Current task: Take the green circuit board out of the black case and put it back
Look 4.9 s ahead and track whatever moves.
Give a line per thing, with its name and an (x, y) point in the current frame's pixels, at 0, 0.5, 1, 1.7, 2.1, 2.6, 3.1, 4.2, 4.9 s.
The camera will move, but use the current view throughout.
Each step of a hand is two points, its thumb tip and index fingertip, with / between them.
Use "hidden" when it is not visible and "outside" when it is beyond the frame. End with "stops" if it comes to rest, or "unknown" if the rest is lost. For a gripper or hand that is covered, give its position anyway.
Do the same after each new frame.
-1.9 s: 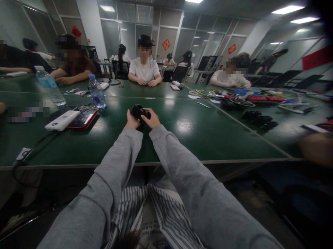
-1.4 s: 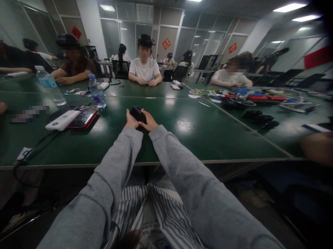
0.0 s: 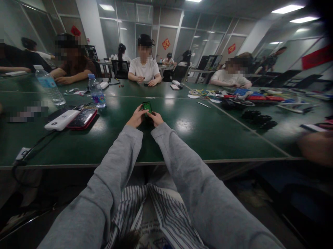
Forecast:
green circuit board: (147, 109) (146, 109) (146, 109) (143, 112) (143, 111) (143, 111) (142, 112) hidden (138, 114)
black plastic case: (147, 109) (146, 109) (146, 109) (143, 111) (144, 111) (143, 111) (143, 113) (139, 115) (151, 103)
right hand: (144, 110)/(146, 110) (143, 111)/(146, 110) (143, 111)/(146, 110) (141, 114)/(144, 111) (142, 114)/(144, 111) (143, 114)/(145, 112) (141, 116)/(145, 111) (140, 122)/(139, 112) (151, 110)/(152, 100)

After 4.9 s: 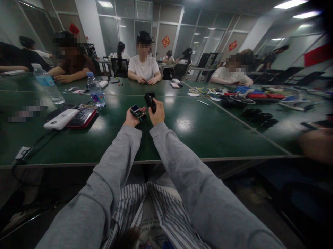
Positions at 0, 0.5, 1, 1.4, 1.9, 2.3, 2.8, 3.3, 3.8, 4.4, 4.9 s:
black plastic case: (150, 102) (145, 108) (145, 109) (146, 110) (145, 110) (145, 110) (146, 110) (146, 109) (149, 107) (143, 110) (142, 110)
right hand: (150, 108)/(152, 98) (144, 111)/(144, 106) (145, 108)/(147, 106) (144, 111)/(147, 107) (145, 112)/(147, 107) (145, 113)/(148, 107) (144, 111)/(147, 107) (143, 112)/(148, 107) (152, 105)/(155, 105) (146, 107)/(148, 106) (144, 108)/(146, 107)

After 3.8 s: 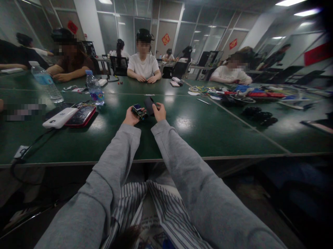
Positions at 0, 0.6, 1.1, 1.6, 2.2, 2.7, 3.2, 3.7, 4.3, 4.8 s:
green circuit board: (139, 112) (137, 112) (137, 114) (141, 112) (146, 110) (147, 106) (147, 106) (148, 112) (142, 111) (138, 110)
black plastic case: (149, 105) (143, 108) (142, 108) (142, 110) (147, 109) (147, 106) (147, 106) (151, 108) (143, 109) (143, 105)
left hand: (134, 106)/(140, 105) (132, 105)/(142, 104) (132, 105)/(142, 105) (131, 102)/(144, 104) (145, 102)/(146, 105) (148, 110)/(145, 105) (149, 110)/(145, 105) (147, 102)/(152, 107) (136, 103)/(146, 106) (134, 102)/(143, 105)
right hand: (152, 104)/(155, 103) (146, 106)/(148, 104) (144, 107)/(146, 105) (140, 116)/(145, 107) (148, 109)/(151, 107) (148, 108)/(149, 107) (148, 107)/(149, 107) (151, 111)/(154, 104) (142, 116)/(145, 105) (143, 111)/(147, 101)

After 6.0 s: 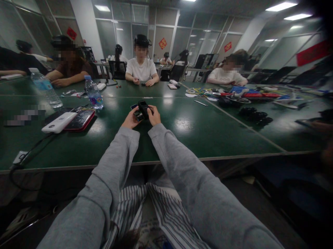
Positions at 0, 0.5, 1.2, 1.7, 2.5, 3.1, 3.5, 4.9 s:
left hand: (139, 106)/(139, 110) (140, 107)/(141, 110) (144, 112)/(142, 110) (145, 113)/(142, 110) (145, 114)/(142, 110) (145, 113)/(142, 110) (144, 111)/(141, 110) unknown
right hand: (147, 108)/(148, 107) (147, 107)/(148, 108) (144, 109)/(147, 108) (144, 109)/(147, 107) (144, 110)/(147, 107) (144, 111)/(147, 105) (146, 111)/(147, 108) (141, 116)/(144, 109)

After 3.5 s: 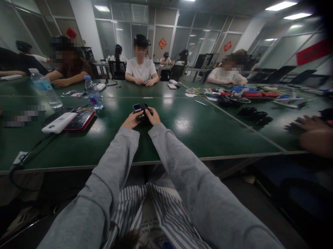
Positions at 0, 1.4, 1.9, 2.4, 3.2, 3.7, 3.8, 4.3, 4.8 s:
black plastic case: (147, 111) (142, 112) (144, 110) (142, 110) (139, 112) (141, 113) (143, 112) (140, 114) (137, 114)
right hand: (145, 111)/(147, 108) (141, 116)/(144, 109) (145, 107)/(147, 109) (143, 110)/(145, 112) (140, 112)/(143, 113) (141, 113)/(143, 111) (142, 115)/(146, 111) (143, 120)/(141, 110) (137, 120)/(137, 110)

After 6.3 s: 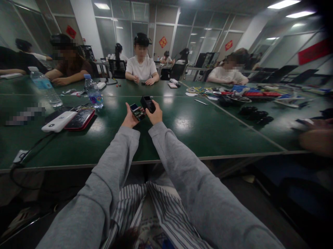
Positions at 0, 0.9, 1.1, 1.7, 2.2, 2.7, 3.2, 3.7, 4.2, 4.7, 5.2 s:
green circuit board: (137, 112) (139, 114) (140, 114) (140, 113) (139, 114) (139, 113) (137, 113) (136, 113) (139, 112) (143, 111) (146, 110)
black plastic case: (148, 104) (146, 109) (146, 109) (146, 109) (147, 109) (148, 110) (143, 108) (142, 108) (140, 112) (145, 110) (146, 109)
left hand: (126, 103)/(140, 106) (139, 107)/(142, 108) (139, 107)/(141, 108) (139, 106)/(142, 108) (139, 106)/(141, 109) (139, 105)/(142, 108) (133, 103)/(142, 106) (133, 104)/(143, 107) (132, 103)/(144, 106) (132, 99)/(145, 104) (146, 109)/(144, 105)
right hand: (147, 109)/(152, 100) (144, 107)/(146, 106) (143, 108)/(146, 106) (144, 109)/(146, 105) (145, 107)/(148, 104) (146, 109)/(151, 107) (141, 109)/(146, 104) (140, 110)/(145, 104) (136, 117)/(141, 108) (140, 115)/(147, 108) (146, 108)/(146, 109)

